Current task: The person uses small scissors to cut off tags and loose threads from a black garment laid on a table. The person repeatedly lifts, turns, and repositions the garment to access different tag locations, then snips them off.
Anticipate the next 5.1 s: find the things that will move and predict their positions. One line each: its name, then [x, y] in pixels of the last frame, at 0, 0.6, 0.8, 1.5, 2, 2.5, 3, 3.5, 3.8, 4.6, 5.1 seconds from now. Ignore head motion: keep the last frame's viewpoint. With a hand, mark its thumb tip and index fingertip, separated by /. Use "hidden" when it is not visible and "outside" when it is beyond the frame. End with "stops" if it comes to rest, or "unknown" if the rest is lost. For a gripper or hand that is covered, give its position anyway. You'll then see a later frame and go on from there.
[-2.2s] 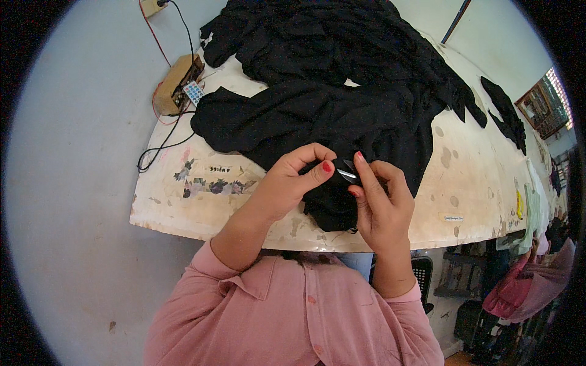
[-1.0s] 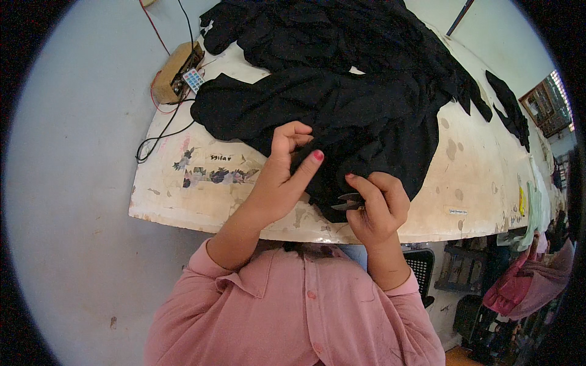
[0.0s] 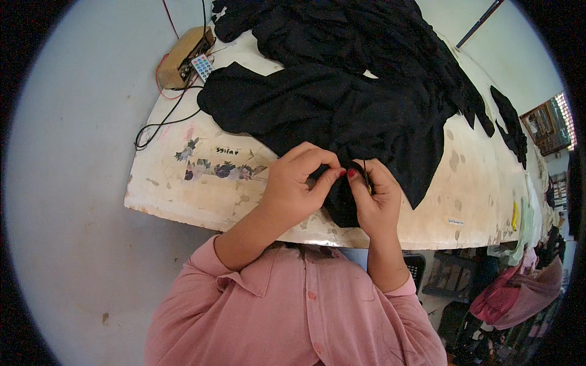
black button-up shirt: [339, 117] [340, 116] [342, 118] [346, 122] [343, 120] [341, 118] [342, 118] [350, 115] [358, 117] [369, 123] [372, 125]
small thread snips: [368, 181] [372, 185] [368, 187] [365, 200] [354, 197] [359, 187] [340, 198] [387, 184] [400, 175] [432, 193] [427, 181]
left hand: [333, 169]/[332, 165] [332, 176]/[333, 169] [335, 184]/[338, 177] [335, 184]/[328, 160] [332, 180]/[322, 156] [333, 181]/[328, 158] [324, 174]/[321, 154] [319, 165]/[329, 148] [338, 169]/[336, 154] [356, 184]/[366, 156] [355, 186]/[366, 165]
right hand: [349, 176]/[350, 165] [344, 180]/[347, 172] [348, 178]/[352, 173] [342, 191]/[354, 181] [337, 192]/[349, 177] [339, 186]/[349, 174] [337, 195]/[342, 181] [359, 174]/[378, 160] [374, 173]/[372, 164] [399, 170]/[408, 161] [402, 168]/[409, 162]

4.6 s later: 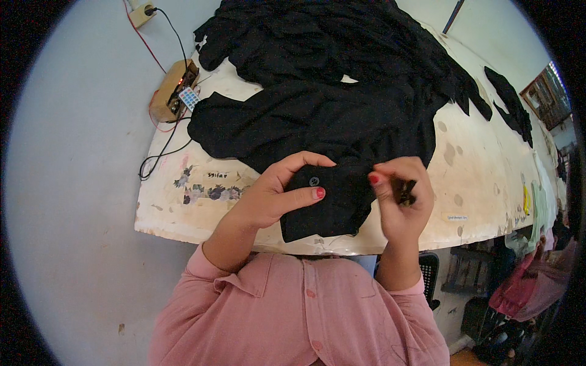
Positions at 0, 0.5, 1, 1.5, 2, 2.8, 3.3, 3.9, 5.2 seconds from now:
small thread snips: [407, 193] [400, 182] [399, 196] [398, 189] [409, 164] [375, 208] [392, 193] [387, 194] [351, 205]
left hand: [323, 194]/[332, 165] [325, 196]/[333, 174] [315, 184]/[309, 167] [307, 202]/[320, 190] [344, 224]/[324, 181] [335, 205]/[342, 158] [325, 195]/[337, 163] [320, 196]/[338, 190] [336, 192]/[334, 190]
right hand: [368, 174]/[376, 164] [371, 172]/[378, 165] [376, 190]/[382, 185] [382, 188]/[385, 172] [398, 158]/[388, 149] [347, 197]/[351, 174] [362, 187]/[362, 188] [357, 197]/[357, 197] [357, 214]/[357, 200]

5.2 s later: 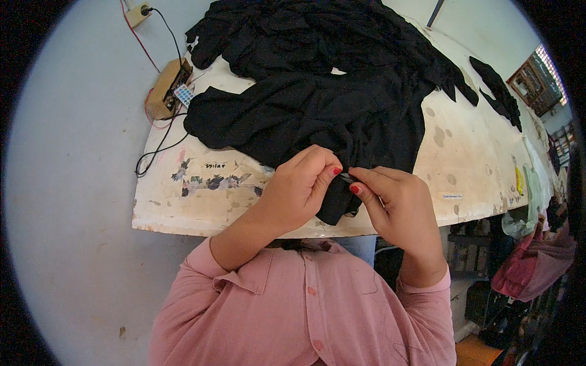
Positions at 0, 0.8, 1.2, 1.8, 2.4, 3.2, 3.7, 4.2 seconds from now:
black button-up shirt: [325, 119] [325, 115] [334, 112] [329, 115] [316, 124] [315, 133] stops
small thread snips: [351, 179] [370, 180] [377, 188] [360, 203] [360, 211] [366, 202] [353, 202] [362, 203]
left hand: [335, 167]/[333, 166] [343, 189]/[339, 130] [329, 173]/[336, 140] [311, 170]/[310, 169] [320, 186]/[308, 160] [317, 198]/[309, 175] [320, 195]/[306, 173] [323, 195]/[310, 176]
right hand: [358, 187]/[356, 175] [344, 182]/[357, 163] [340, 188]/[376, 158] [342, 189]/[346, 179] [336, 203]/[335, 191] [341, 192]/[343, 193] [335, 195]/[336, 197] [337, 197]/[335, 195]

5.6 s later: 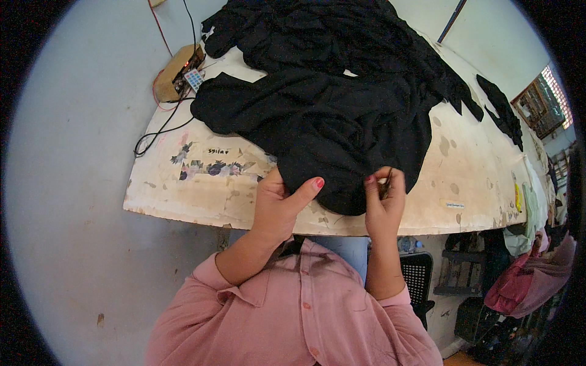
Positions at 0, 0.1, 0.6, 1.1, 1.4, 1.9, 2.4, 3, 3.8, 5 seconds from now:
small thread snips: [385, 188] [395, 195] [353, 204] [379, 203] [383, 207] [371, 188] [375, 197] [375, 186] [391, 203] [370, 203]
left hand: [317, 182]/[313, 161] [318, 183]/[315, 161] [327, 192]/[329, 172] [331, 192]/[331, 169] [329, 191]/[330, 171] [325, 192]/[331, 177] [326, 190]/[329, 172] [332, 199]/[337, 181] [330, 197]/[322, 150] [329, 191]/[321, 153]
right hand: [369, 176]/[376, 171] [370, 179]/[380, 170] [345, 186]/[343, 173] [352, 205]/[349, 208] [343, 212]/[344, 209] [348, 186]/[350, 184] [353, 185]/[357, 176] [355, 180]/[352, 182] [355, 201]/[363, 189] [353, 193]/[353, 189]

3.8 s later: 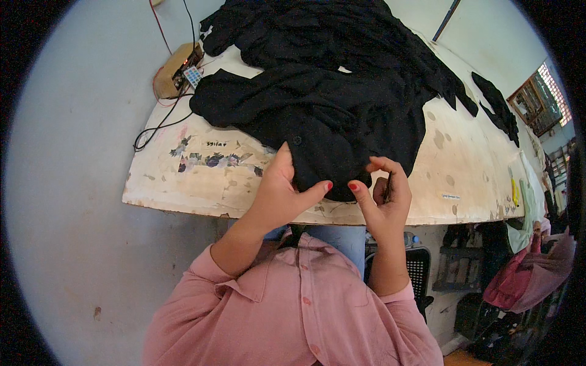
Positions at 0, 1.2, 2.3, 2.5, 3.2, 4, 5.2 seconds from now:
small thread snips: [386, 190] [366, 191] [373, 184] [372, 182] [344, 166] [346, 173] [373, 195]
left hand: [327, 185]/[318, 139] [325, 179]/[318, 143] [322, 181]/[318, 158] [327, 192]/[327, 174] [308, 159]/[322, 152] [316, 149]/[321, 150] [330, 174]/[320, 152]
right hand: [351, 189]/[359, 177] [350, 182]/[350, 177] [346, 173]/[353, 164] [336, 177]/[344, 171] [347, 176]/[349, 153] [343, 181]/[351, 160] [344, 186]/[358, 165]

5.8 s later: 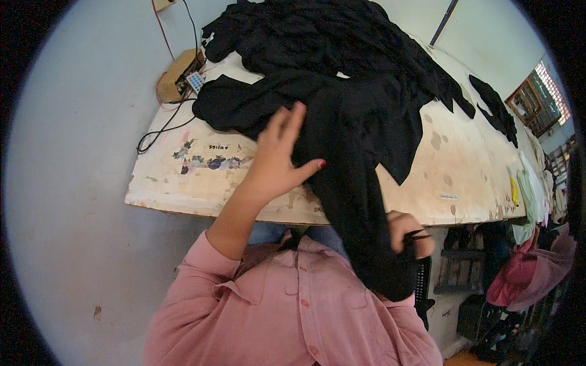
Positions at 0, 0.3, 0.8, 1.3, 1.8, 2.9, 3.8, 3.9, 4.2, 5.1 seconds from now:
black button-up shirt: [341, 133] [338, 137] [310, 123] [333, 143] [296, 133] [303, 63] [304, 155] [302, 155] [302, 154] [310, 173]
small thread snips: [415, 238] [443, 184] [422, 175] [401, 167] [381, 160] [531, 87] [343, 166] [341, 164] [336, 164] [331, 155]
left hand: [315, 158]/[306, 119] [336, 200]/[350, 176] [157, 72]/[159, 51] [250, 115]/[252, 66] [167, 51]/[153, 47] outside [295, 170]/[289, 153] [291, 163]/[287, 154] [282, 152]/[282, 151] [310, 132]/[314, 136]
right hand: [423, 245]/[395, 242] [426, 179]/[434, 167] [472, 177]/[480, 172] [421, 89]/[413, 85] [373, 168]/[382, 150] [515, 71]/[508, 70] [328, 178]/[334, 153] [328, 178]/[333, 153] [328, 174]/[332, 152] [338, 159]/[337, 151]

